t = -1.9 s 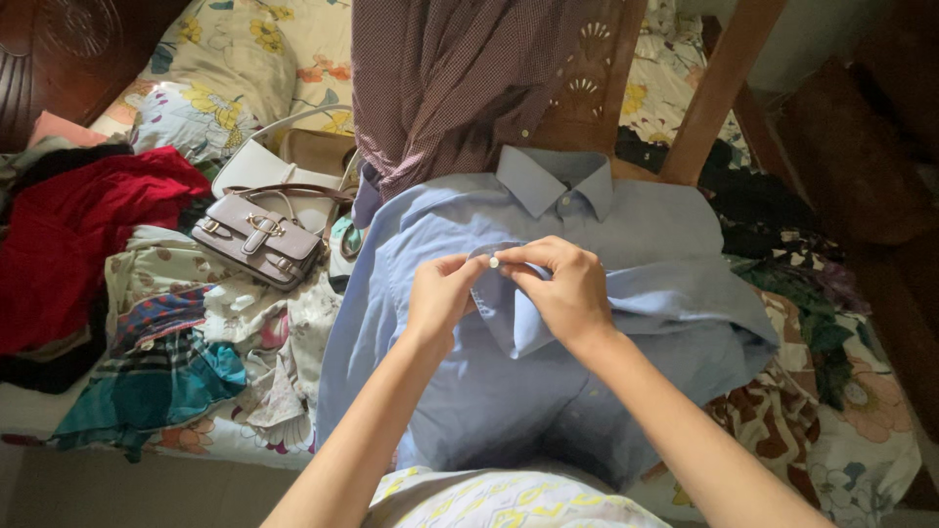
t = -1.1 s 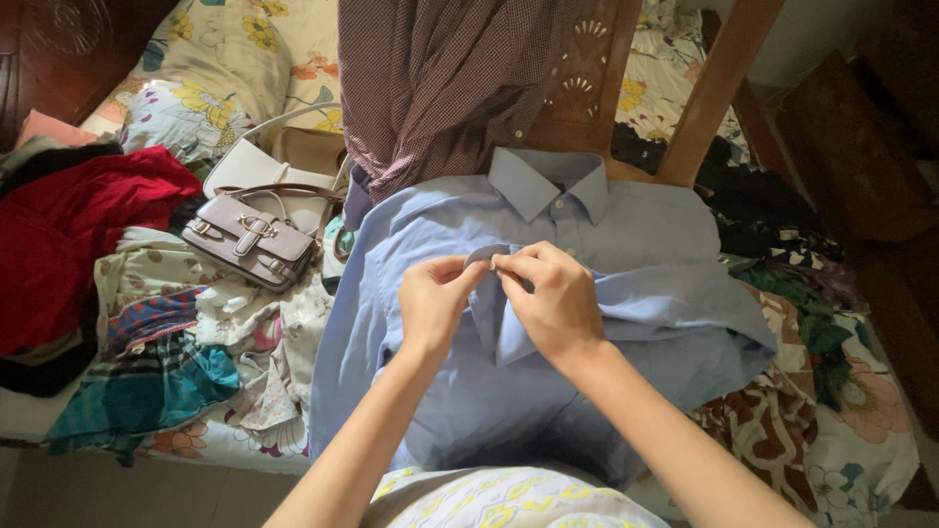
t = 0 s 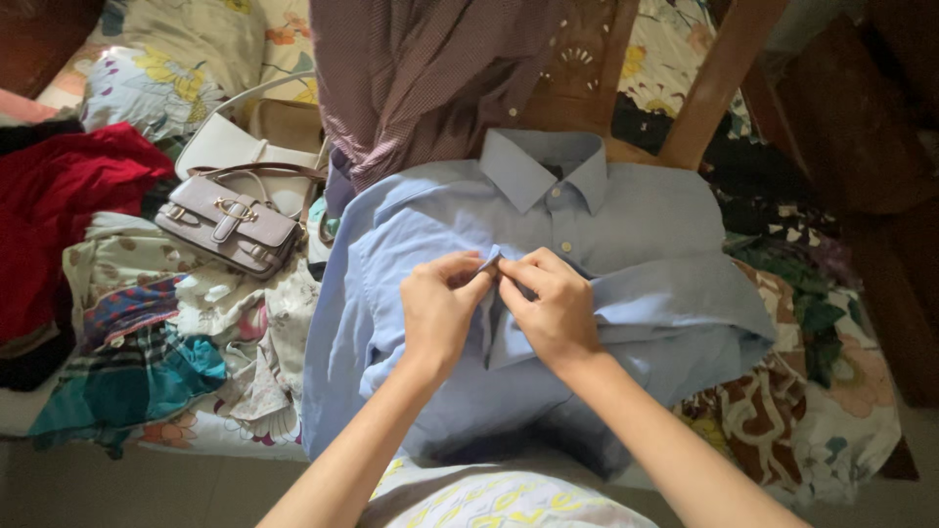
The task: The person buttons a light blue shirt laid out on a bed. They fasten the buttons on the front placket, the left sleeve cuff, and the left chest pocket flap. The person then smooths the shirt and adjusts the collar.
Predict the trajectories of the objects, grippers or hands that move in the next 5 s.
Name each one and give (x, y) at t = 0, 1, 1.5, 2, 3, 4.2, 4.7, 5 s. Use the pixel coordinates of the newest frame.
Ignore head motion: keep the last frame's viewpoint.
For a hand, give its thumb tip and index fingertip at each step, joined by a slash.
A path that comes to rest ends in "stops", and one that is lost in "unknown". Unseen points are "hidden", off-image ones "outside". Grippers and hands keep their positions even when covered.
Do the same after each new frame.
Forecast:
light blue button-up shirt: (534, 312) (533, 312) (532, 313) (530, 316) (531, 330) (521, 331) stops
left hand: (490, 269)/(485, 259) (490, 265)/(491, 251) (487, 275)/(492, 260) (487, 274)/(491, 259) (489, 262)/(480, 251) (492, 249)/(489, 236) (483, 249)/(485, 234) (491, 250)/(472, 233)
right hand: (504, 278)/(502, 262) (507, 275)/(507, 260) (504, 276)/(501, 265) (497, 268)/(497, 236) (496, 252)/(497, 241) (504, 234)/(507, 230) (504, 242)/(507, 228) (507, 244)/(503, 228)

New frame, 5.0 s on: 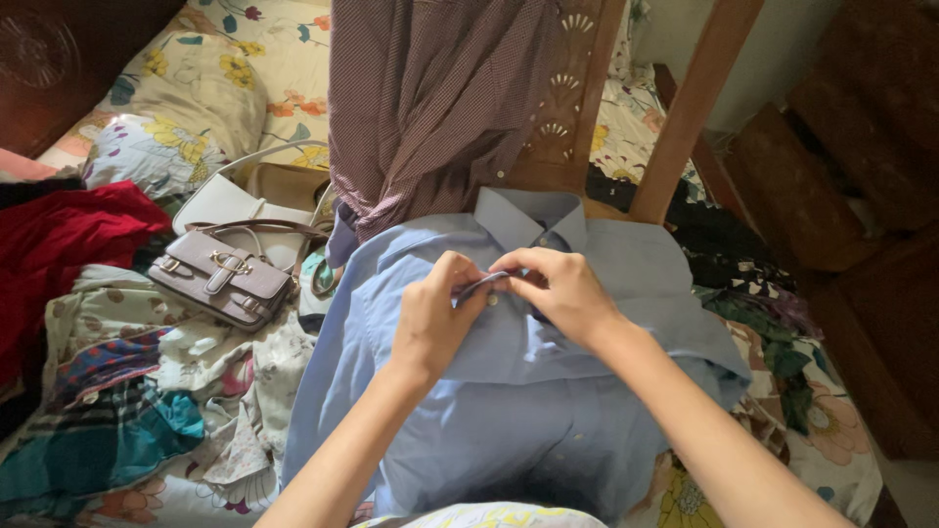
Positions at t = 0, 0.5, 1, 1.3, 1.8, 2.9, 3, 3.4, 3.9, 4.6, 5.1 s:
left hand: (488, 289)/(471, 274) (489, 301)/(476, 284) (491, 303)/(478, 296) (496, 302)/(475, 300) (496, 297)/(473, 305) (523, 286)/(524, 282) (524, 278)/(523, 284) (525, 283)/(516, 286) (514, 274)/(519, 299) stops
right hand: (503, 283)/(497, 269) (514, 298)/(517, 276) (514, 297)/(519, 278) (512, 294)/(518, 281) (514, 293)/(517, 284) (543, 287)/(541, 286) (543, 288)/(540, 284) (538, 288)/(536, 290) (534, 288)/(526, 292) (533, 289)/(524, 293) (537, 290)/(531, 303)

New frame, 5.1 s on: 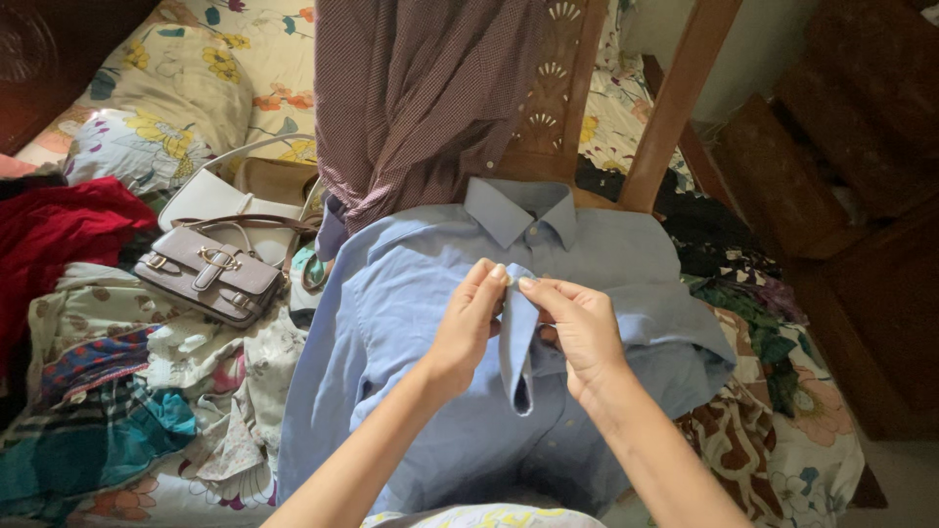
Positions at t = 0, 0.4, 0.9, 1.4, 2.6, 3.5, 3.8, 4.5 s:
light blue button-up shirt: (506, 353) (506, 352) (507, 353) (501, 356) (506, 355) (531, 344) (557, 334) (538, 364)
left hand: (501, 269)/(504, 294) (508, 273)/(497, 288) (363, 258)/(377, 291) (388, 292)/(394, 320) (367, 366)/(347, 390) (280, 324)/(305, 331) (278, 251)/(275, 289) (308, 418)/(288, 437)
right hand: (527, 282)/(522, 294) (521, 282)/(519, 292) (612, 297)/(617, 291) (566, 359)/(541, 338) (694, 373)/(670, 406) (743, 315)/(732, 317) (785, 257)/(787, 291) (727, 371)/(735, 379)

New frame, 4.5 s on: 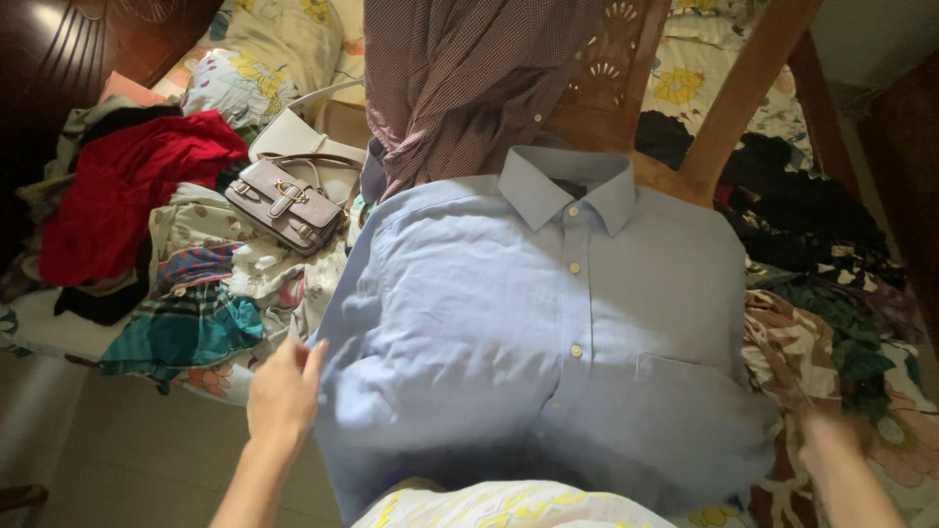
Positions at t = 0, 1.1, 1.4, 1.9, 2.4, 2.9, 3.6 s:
light blue button-up shirt: (550, 337) (546, 346) (546, 343) (544, 341) (538, 362) (534, 361) (528, 365)
left hand: (323, 343)/(308, 356) (536, 265)/(558, 251) (536, 267)/(555, 253) (539, 265)/(553, 253) (545, 235)/(563, 205) (544, 269)/(556, 254) (523, 317)/(530, 317)
right hand: (791, 390)/(802, 401) (577, 223)/(572, 206) (573, 220)/(572, 209) (580, 189)/(582, 179) (591, 280)/(595, 272) (583, 306)/(584, 289) (592, 307)/(591, 304)

